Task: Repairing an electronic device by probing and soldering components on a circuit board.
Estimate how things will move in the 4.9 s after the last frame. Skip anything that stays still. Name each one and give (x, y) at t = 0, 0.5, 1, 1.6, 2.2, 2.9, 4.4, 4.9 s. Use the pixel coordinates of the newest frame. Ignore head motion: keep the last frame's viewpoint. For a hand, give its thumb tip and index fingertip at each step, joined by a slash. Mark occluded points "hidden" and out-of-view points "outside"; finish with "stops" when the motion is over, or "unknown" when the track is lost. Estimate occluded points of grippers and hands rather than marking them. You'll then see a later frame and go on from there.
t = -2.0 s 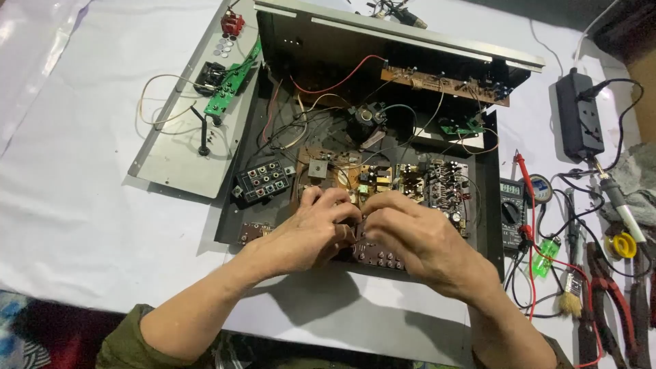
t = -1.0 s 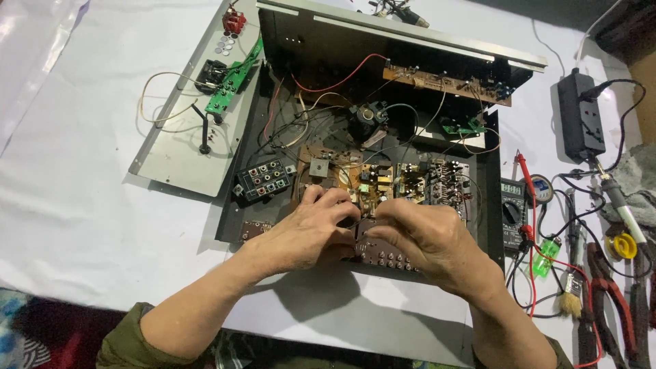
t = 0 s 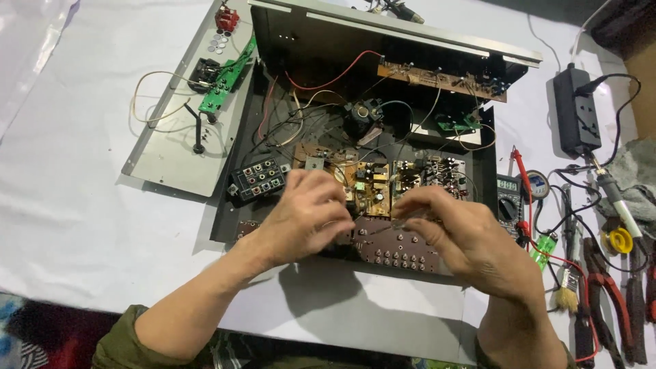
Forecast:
left hand: (355, 230)/(346, 219) (341, 200)/(340, 191) (342, 200)/(341, 192) (342, 200)/(340, 193) (342, 199)/(340, 194) (342, 200)/(340, 194) stops
right hand: (412, 225)/(396, 210) (408, 231)/(391, 227) (407, 232)/(388, 227) (404, 230)/(387, 220) (406, 230)/(386, 218) (397, 230)/(386, 222) (410, 235)/(410, 220) (401, 231)/(399, 222)

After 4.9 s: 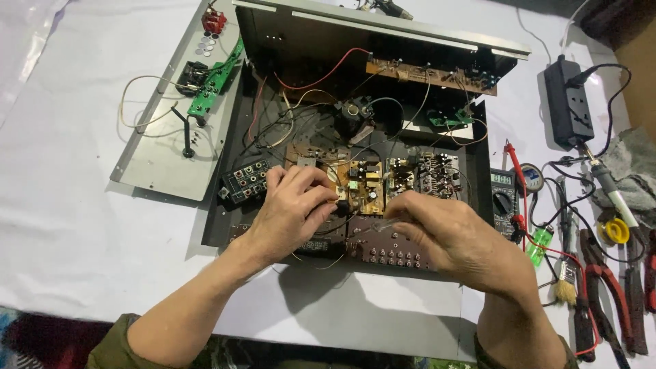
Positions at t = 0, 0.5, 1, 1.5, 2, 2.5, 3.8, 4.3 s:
small clear-handled screwdriver: (383, 225) (380, 226) (415, 213) (404, 234) (394, 236) (389, 237) (364, 223) (365, 221)
left hand: (335, 206)/(333, 198) (335, 206)/(333, 198) (332, 204)/(331, 199) (345, 249)/(347, 229) (339, 268)/(341, 239) (336, 268)/(342, 241) (350, 269)/(347, 232) (347, 255)/(350, 233)
right hand: (393, 230)/(390, 221) (389, 230)/(381, 222) (423, 212)/(420, 201) (422, 238)/(409, 223) (407, 237)/(392, 227) (404, 236)/(387, 227) (372, 226)/(351, 212) (364, 229)/(368, 226)

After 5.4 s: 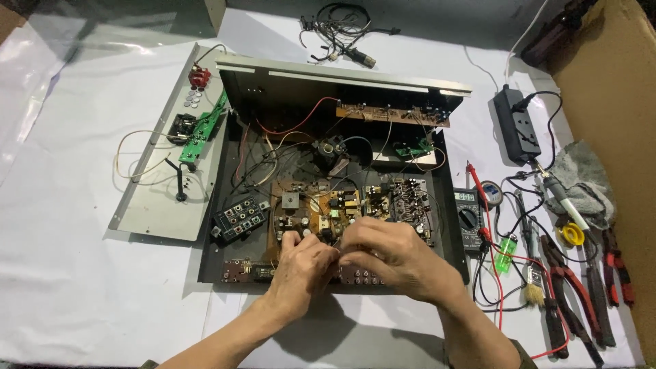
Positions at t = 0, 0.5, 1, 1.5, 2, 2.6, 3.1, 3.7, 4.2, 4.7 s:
small clear-handled screwdriver: (341, 252) (340, 247) (340, 246) (339, 251) (342, 250) (357, 244) (369, 238) (358, 243) (359, 239) (354, 257)
left hand: (340, 260)/(336, 258) (336, 259)/(335, 260) (336, 258)/(334, 260) (331, 257)/(336, 253) (332, 257)/(333, 263) (332, 257)/(331, 267) (329, 258)/(333, 235) (324, 242)/(324, 228) (324, 242)/(324, 229) (318, 238)/(316, 226)
right hand: (342, 261)/(344, 255) (342, 252)/(345, 250) (339, 257)/(342, 248) (344, 257)/(333, 246) (349, 262)/(333, 248) (342, 250)/(335, 246) (380, 232)/(365, 224) (364, 240)/(348, 235) (359, 246)/(356, 240) (367, 254)/(343, 244)

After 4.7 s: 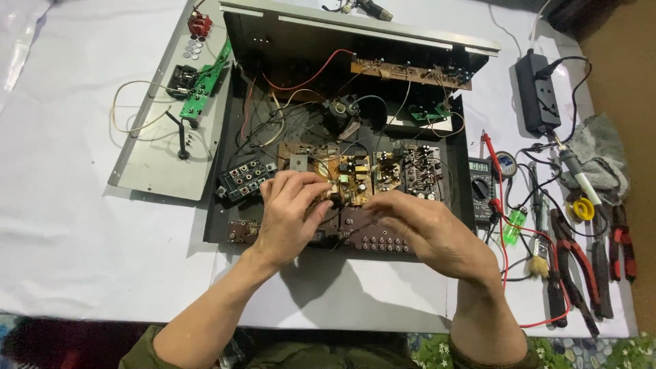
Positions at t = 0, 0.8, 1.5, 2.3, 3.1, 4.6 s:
small clear-handled screwdriver: (371, 218) (365, 208) (371, 208) (375, 201) (374, 205) (403, 200)
left hand: (331, 201)/(329, 188) (326, 200)/(325, 185) (329, 205)/(328, 189) (329, 206)/(329, 191) (330, 206)/(329, 193) (303, 183)/(301, 164)
right hand: (384, 216)/(360, 205) (366, 210)/(360, 202) (365, 210)/(368, 205) (371, 201)/(371, 198) (371, 202)/(367, 196) (409, 193)/(402, 190)

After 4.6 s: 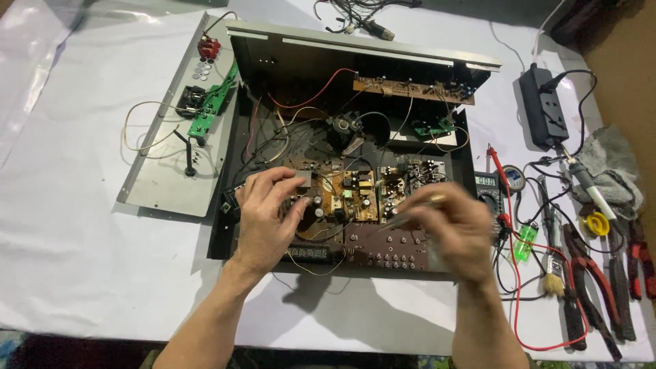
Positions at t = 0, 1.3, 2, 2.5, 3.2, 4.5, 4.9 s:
small clear-handled screwdriver: (406, 216) (330, 165) (318, 162) (306, 159) (312, 155) (301, 150) (304, 149)
left hand: (306, 199)/(304, 180) (286, 192)/(287, 179) (291, 193)/(289, 181) (293, 183)/(293, 174) (310, 185)/(300, 176) (301, 179)/(301, 180) (306, 178)/(301, 178)
right hand: (411, 209)/(405, 206) (337, 161)/(327, 154) (326, 158)/(313, 151) (305, 152)/(298, 150) (308, 149)/(297, 140) (292, 146)/(287, 139) (288, 154)/(294, 138)

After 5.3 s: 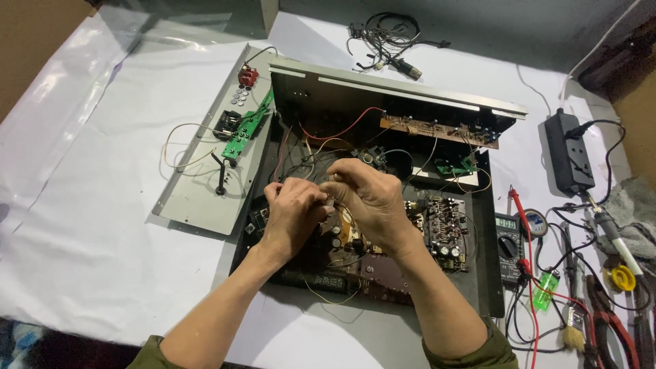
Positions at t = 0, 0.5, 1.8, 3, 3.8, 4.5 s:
right hand: (324, 180)/(326, 171) (325, 184)/(314, 178) (314, 190)/(325, 182) (330, 181)/(331, 173) (325, 180)/(329, 174) (327, 183)/(320, 174)

